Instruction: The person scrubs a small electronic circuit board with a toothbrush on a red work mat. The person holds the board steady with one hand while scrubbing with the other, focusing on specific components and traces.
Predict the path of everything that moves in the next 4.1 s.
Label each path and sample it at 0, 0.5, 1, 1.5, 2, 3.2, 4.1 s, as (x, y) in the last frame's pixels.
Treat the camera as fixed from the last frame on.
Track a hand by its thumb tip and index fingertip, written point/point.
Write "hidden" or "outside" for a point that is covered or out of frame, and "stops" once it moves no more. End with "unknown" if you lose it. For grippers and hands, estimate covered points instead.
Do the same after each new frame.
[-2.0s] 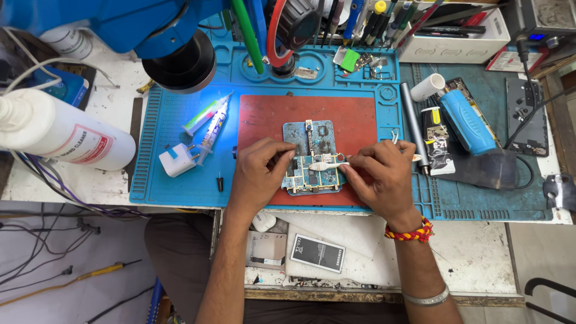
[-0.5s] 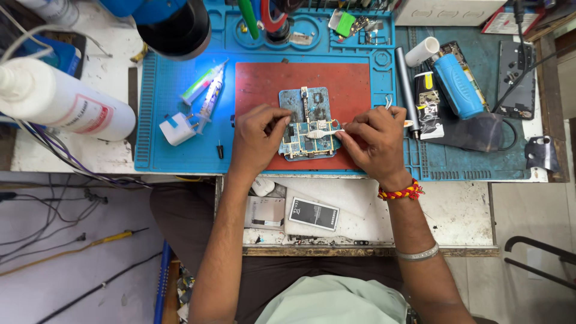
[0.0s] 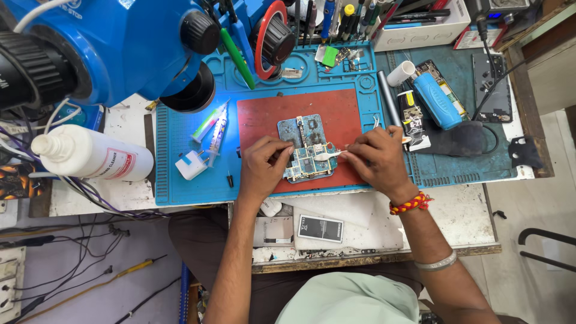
white and orange toothbrush: (356, 149) (349, 155) (354, 158) (351, 165) (332, 183) (327, 186) (326, 177)
right hand: (344, 155)/(348, 152) (335, 161)/(340, 157) (342, 158)/(346, 154) (348, 171)/(341, 161) (335, 195)/(324, 171) (326, 199)/(321, 165) (332, 195)/(318, 162)

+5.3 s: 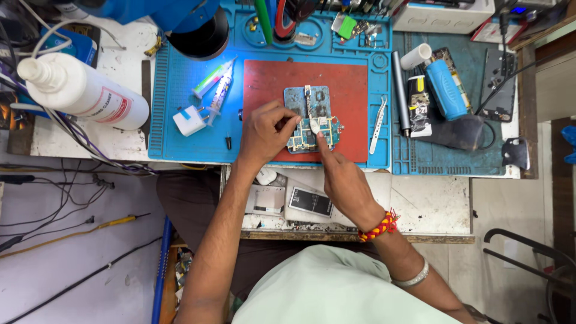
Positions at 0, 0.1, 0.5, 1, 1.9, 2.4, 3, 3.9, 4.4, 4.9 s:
white and orange toothbrush: (326, 153) (327, 153) (328, 156) (329, 157) (342, 140) (353, 143) (356, 126) (355, 123) stops
right hand: (329, 168)/(322, 131) (333, 173)/(324, 134) (333, 172)/(323, 138) (333, 174)/(324, 138) (341, 147)/(324, 131) (353, 149)/(333, 134) (341, 132)/(336, 126) (339, 130)/(333, 123) (337, 129)/(331, 122) (343, 127)/(336, 119)

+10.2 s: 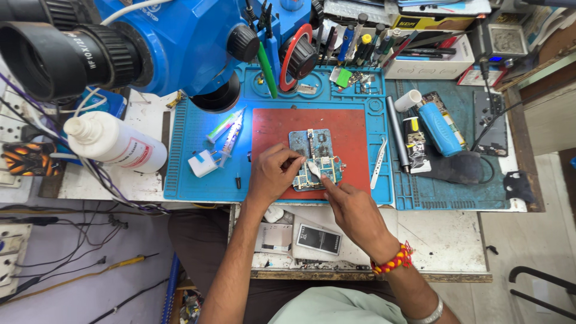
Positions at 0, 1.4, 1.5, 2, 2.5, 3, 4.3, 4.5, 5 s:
white and orange toothbrush: (332, 192) (329, 192) (326, 189) (333, 197) (329, 190) (357, 181) (345, 174) stops
right hand: (327, 196)/(322, 176) (321, 196)/(318, 174) (319, 195)/(316, 173) (326, 203)/(323, 181) (321, 194)/(318, 176) (360, 189)/(344, 171) (344, 187)/(322, 176) stops

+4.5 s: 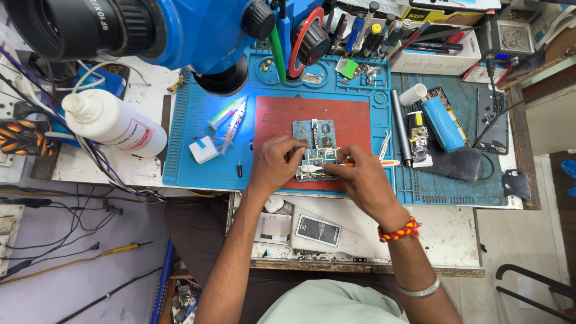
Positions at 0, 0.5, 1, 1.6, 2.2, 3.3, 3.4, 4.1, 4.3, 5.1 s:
left hand: (302, 150)/(304, 145) (303, 150)/(304, 146) (303, 151)/(304, 146) (307, 154)/(306, 148) (295, 149)/(297, 144) (309, 173)/(306, 165) (309, 172)/(305, 164) (297, 157)/(296, 152) stops
right hand: (347, 179)/(325, 166) (346, 178)/(326, 164) (347, 174)/(327, 163) (349, 174)/(326, 161) (348, 179)/(325, 165) (364, 156)/(389, 133) (366, 156)/(386, 135) (366, 166)/(370, 165) (372, 164)/(373, 162) (367, 169)/(371, 166)

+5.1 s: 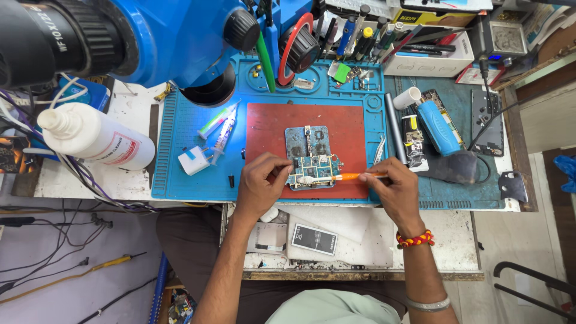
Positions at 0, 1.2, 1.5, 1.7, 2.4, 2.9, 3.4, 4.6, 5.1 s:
white and orange toothbrush: (347, 176) (340, 186) (332, 194) (329, 194) (332, 199) (327, 199) (330, 207) (321, 202) (324, 209)
right hand: (362, 175)/(366, 172) (355, 192)/(352, 185) (350, 213)/(332, 190) (345, 212)/(330, 191) (346, 219)/(332, 197) (341, 219)/(328, 197) (344, 229)/(329, 202) (334, 224)/(322, 199) (337, 235)/(326, 208)

